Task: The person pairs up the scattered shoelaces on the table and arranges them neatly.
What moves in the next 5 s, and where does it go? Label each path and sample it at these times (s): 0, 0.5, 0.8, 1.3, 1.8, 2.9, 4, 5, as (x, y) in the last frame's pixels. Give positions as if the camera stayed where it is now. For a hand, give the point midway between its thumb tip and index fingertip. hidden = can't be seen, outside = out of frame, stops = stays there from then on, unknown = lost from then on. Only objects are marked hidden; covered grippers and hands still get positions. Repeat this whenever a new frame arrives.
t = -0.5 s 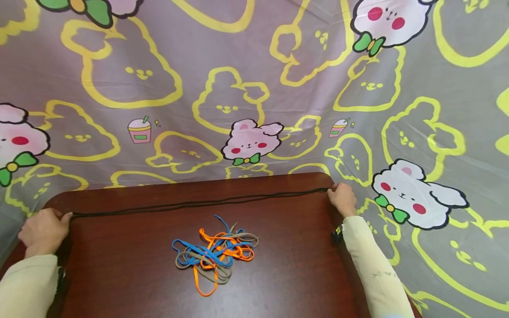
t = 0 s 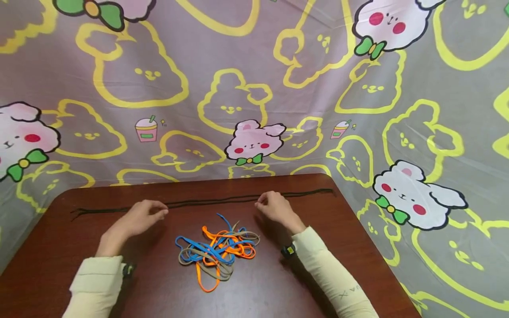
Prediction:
blue shoelace: (222, 245) (221, 246) (221, 246) (224, 242) (230, 238) (235, 221) (237, 213) (224, 202)
left hand: (165, 211) (205, 219) (212, 215) (217, 222) (204, 210) (173, 196) (146, 194) (115, 191)
right hand: (258, 205) (227, 229) (225, 227) (219, 223) (220, 223) (235, 225) (252, 221) (271, 210)

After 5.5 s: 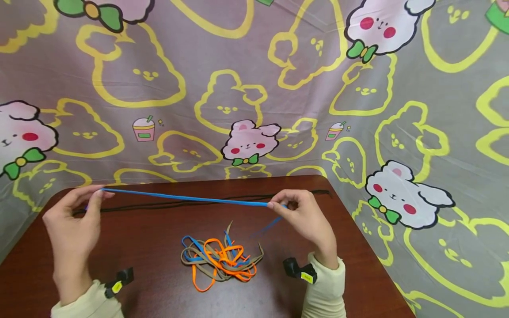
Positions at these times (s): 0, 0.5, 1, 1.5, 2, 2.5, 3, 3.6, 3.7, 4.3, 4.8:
blue shoelace: (212, 200) (207, 200) (203, 196) (199, 196) (203, 203) (203, 208) (203, 213) (206, 212) (206, 211) (209, 214) (210, 214)
left hand: (100, 189) (92, 188) (89, 193) (78, 195) (77, 205) (81, 212) (90, 220) (101, 218) (101, 216) (106, 222) (109, 223)
right hand: (269, 207) (279, 207) (293, 200) (307, 199) (315, 201) (312, 206) (309, 209) (305, 209) (305, 208) (302, 205) (301, 205)

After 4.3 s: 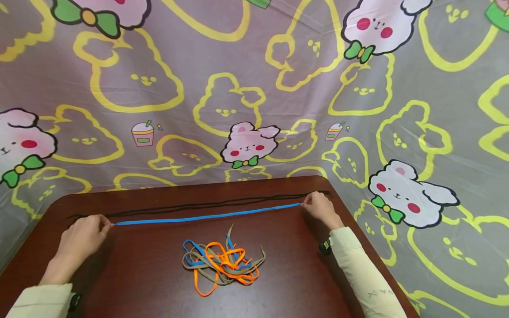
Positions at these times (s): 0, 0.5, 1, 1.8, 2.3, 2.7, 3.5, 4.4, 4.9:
left hand: (106, 227) (110, 228) (114, 228) (118, 228) (121, 232) (135, 229) (185, 228) (210, 237) (221, 239)
right hand: (303, 207) (302, 207) (302, 206) (302, 205) (301, 205) (286, 205) (231, 243) (228, 253) (224, 248)

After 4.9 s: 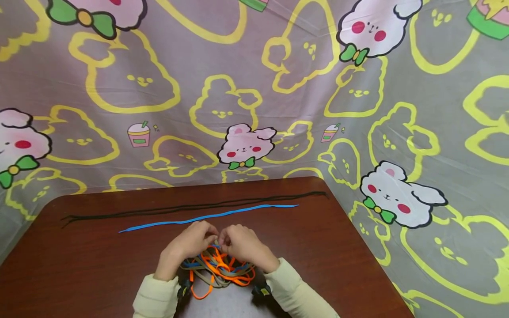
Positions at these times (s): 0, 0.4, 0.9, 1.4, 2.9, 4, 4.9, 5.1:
blue shoelace: (208, 254) (215, 252) (217, 252) (217, 252) (221, 255) (230, 252) (241, 241) (240, 240)
left hand: (217, 240) (222, 245) (215, 248) (212, 247) (183, 227) (167, 217) (155, 215) (153, 215)
right hand: (221, 249) (224, 242) (225, 248) (223, 253) (230, 266) (238, 261) (246, 248) (247, 246)

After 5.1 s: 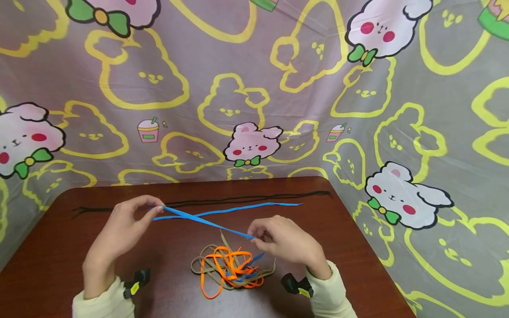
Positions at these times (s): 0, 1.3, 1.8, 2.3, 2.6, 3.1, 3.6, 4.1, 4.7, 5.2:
blue shoelace: (245, 236) (227, 230) (218, 229) (210, 228) (205, 230) (200, 233) (196, 229) (196, 230) (198, 228) (200, 226)
left hand: (161, 209) (136, 223) (122, 227) (109, 228) (99, 231) (83, 233) (71, 229) (74, 230) (80, 233) (86, 234)
right hand: (252, 242) (261, 237) (265, 235) (274, 236) (278, 236) (289, 237) (303, 231) (310, 227) (311, 225) (313, 222)

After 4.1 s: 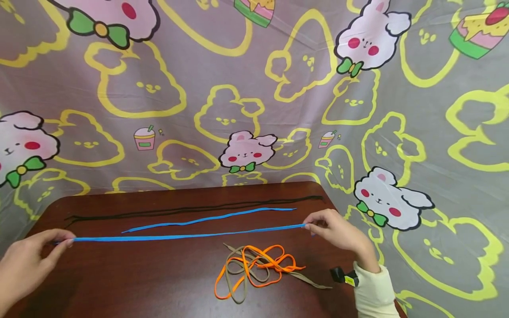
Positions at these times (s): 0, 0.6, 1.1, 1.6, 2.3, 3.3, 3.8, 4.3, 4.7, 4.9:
blue shoelace: (194, 235) (196, 233) (197, 231) (198, 233) (203, 232) (209, 226) (208, 222) stops
left hand: (70, 238) (76, 241) (81, 242) (85, 243) (99, 245) (116, 239) (115, 234) (118, 232) stops
right hand: (304, 230) (305, 228) (307, 226) (306, 225) (303, 222) (299, 218) (297, 215) stops

